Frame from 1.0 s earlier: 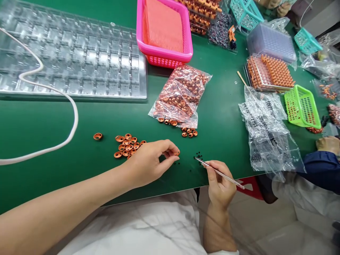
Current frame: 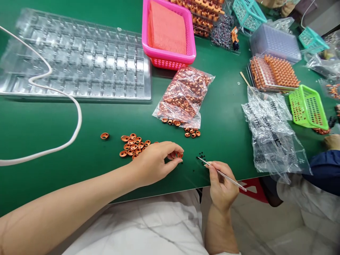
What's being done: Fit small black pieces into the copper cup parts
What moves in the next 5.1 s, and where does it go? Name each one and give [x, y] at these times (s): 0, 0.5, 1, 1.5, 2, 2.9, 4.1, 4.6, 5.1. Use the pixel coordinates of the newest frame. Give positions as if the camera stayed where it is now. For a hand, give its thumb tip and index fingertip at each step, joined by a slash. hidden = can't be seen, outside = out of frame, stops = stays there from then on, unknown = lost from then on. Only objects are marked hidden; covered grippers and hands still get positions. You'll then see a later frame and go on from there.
metal tweezers: [222, 174] [221, 174] [222, 174] [227, 179] [216, 185] [207, 191] stops
copper cup part: [180, 155] [180, 155] [180, 155] [181, 157] [182, 161] [181, 160] [182, 159] [185, 162] [187, 173]
left hand: [181, 158]/[182, 156] [181, 157]/[182, 155] [181, 158]/[182, 156] [182, 160]/[185, 156] [185, 164]/[183, 161] [182, 161]/[183, 160] [182, 160]/[186, 159] [185, 163]/[188, 161] [188, 174]/[192, 174]
right hand: [211, 168]/[211, 167] [210, 168]/[211, 166] [210, 168]/[211, 166] [214, 170]/[215, 170] [199, 175]/[201, 174] [192, 177]/[192, 175] [193, 176]/[191, 174] unknown

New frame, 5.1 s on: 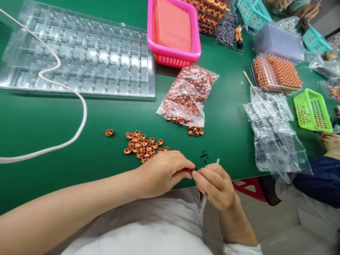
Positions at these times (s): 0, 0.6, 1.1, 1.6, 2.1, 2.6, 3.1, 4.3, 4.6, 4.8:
metal tweezers: [208, 189] [206, 192] [206, 195] [206, 197] [206, 196] [207, 194] [219, 195] [221, 184] stops
copper cup part: [191, 171] [191, 174] [192, 175] [192, 177] [192, 177] [192, 175] [193, 171] [186, 162] stops
left hand: [192, 172]/[195, 171] [192, 173]/[195, 174] [193, 176]/[196, 179] [192, 175]/[196, 181] [193, 176]/[197, 181] [193, 177]/[196, 177] [191, 173]/[196, 172] [185, 163]/[190, 164] stops
right hand: [198, 179]/[192, 174] [202, 186]/[190, 180] [204, 190]/[191, 182] [204, 190]/[189, 185] [202, 191]/[190, 186] [200, 186]/[192, 180] [204, 178]/[201, 171] [207, 178]/[208, 176] stops

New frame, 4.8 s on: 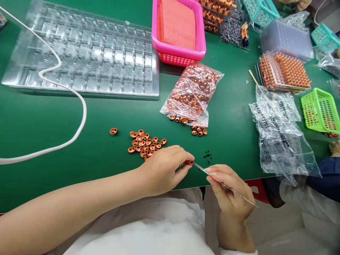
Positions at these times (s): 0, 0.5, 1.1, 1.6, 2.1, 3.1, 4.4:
metal tweezers: [226, 186] [227, 186] [225, 190] [225, 191] [229, 199] [211, 198] [210, 203]
copper cup part: [190, 162] [191, 162] [191, 162] [191, 162] [193, 165] [196, 177] [196, 180]
left hand: [189, 163]/[194, 163] [189, 164]/[194, 163] [190, 163]/[195, 163] [189, 164]/[194, 163] [192, 166]/[197, 166] [196, 176]/[201, 180] [196, 178]/[203, 182]
right hand: [210, 178]/[212, 177] [210, 178]/[212, 177] [209, 180]/[210, 178] [209, 181]/[211, 179] [215, 179]/[209, 173] [208, 191]/[194, 185] [202, 191]/[194, 186]

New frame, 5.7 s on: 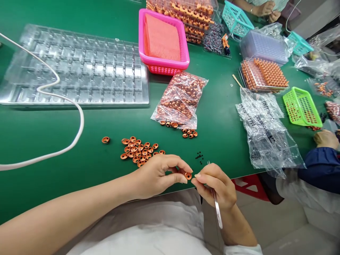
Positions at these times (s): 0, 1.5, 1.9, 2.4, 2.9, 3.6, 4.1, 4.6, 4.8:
metal tweezers: [215, 197] [202, 202] [208, 190] [235, 183] [245, 180] [224, 162] [226, 162] stops
copper cup part: [188, 176] [188, 181] [176, 159] hidden hidden hidden hidden [168, 152] [168, 152]
left hand: [187, 177]/[191, 177] [186, 181]/[192, 185] [174, 160]/[178, 162] [169, 146]/[166, 145] [184, 137]/[183, 138] [179, 140]/[178, 143] [180, 164]/[184, 157] [183, 189]/[181, 189] [186, 179]/[185, 182]
right hand: [196, 181]/[197, 178] [192, 190]/[186, 187] [194, 175]/[193, 176] [215, 170]/[219, 174] [241, 175]/[226, 171] [215, 160]/[216, 155] [216, 159]/[218, 157] stops

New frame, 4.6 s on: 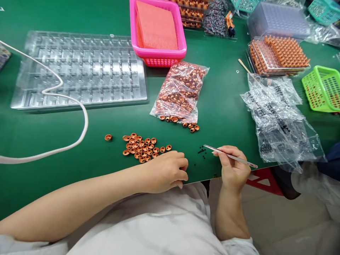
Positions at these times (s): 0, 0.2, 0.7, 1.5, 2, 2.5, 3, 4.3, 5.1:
metal tweezers: [231, 157] [231, 156] [235, 158] [234, 161] [236, 161] [236, 159] [235, 160] [231, 160] [232, 157]
left hand: [185, 183]/[184, 183] [188, 174]/[187, 177] [179, 146]/[180, 143] [178, 186]/[183, 160] [200, 191]/[196, 156] [186, 136]/[187, 134] [191, 131]/[189, 132] [186, 154]/[192, 150] [188, 155]/[190, 157]
right hand: [220, 153]/[221, 152] [221, 152]/[223, 151] [230, 157]/[226, 154] [228, 160]/[224, 159] [228, 158]/[228, 157] [227, 156]/[227, 156] [226, 157]/[227, 157] [221, 157]/[222, 153] [220, 154]/[221, 152]

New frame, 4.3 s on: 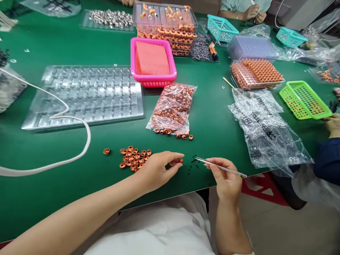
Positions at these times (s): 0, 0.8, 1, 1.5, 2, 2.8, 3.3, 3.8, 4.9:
metal tweezers: [221, 167] [223, 164] [220, 164] [219, 166] [219, 166] [211, 176] [209, 178] [208, 178] hidden
copper cup part: [180, 161] [179, 165] [180, 163] [180, 162] [180, 162] [182, 165] [182, 164] [182, 164] [184, 168]
left hand: [180, 163]/[185, 159] [180, 164]/[183, 166] [179, 164]/[182, 161] [180, 164]/[183, 163] [179, 164]/[182, 162] [180, 165]/[185, 163] [181, 165]/[186, 163] [180, 165]/[185, 163] [182, 168]/[188, 166]
right hand: [212, 164]/[213, 160] [212, 161]/[213, 159] [211, 162]/[212, 160] [208, 163]/[209, 160] [208, 163]/[208, 161] [199, 173]/[200, 171] [195, 175]/[196, 172] [196, 174]/[194, 172] unknown

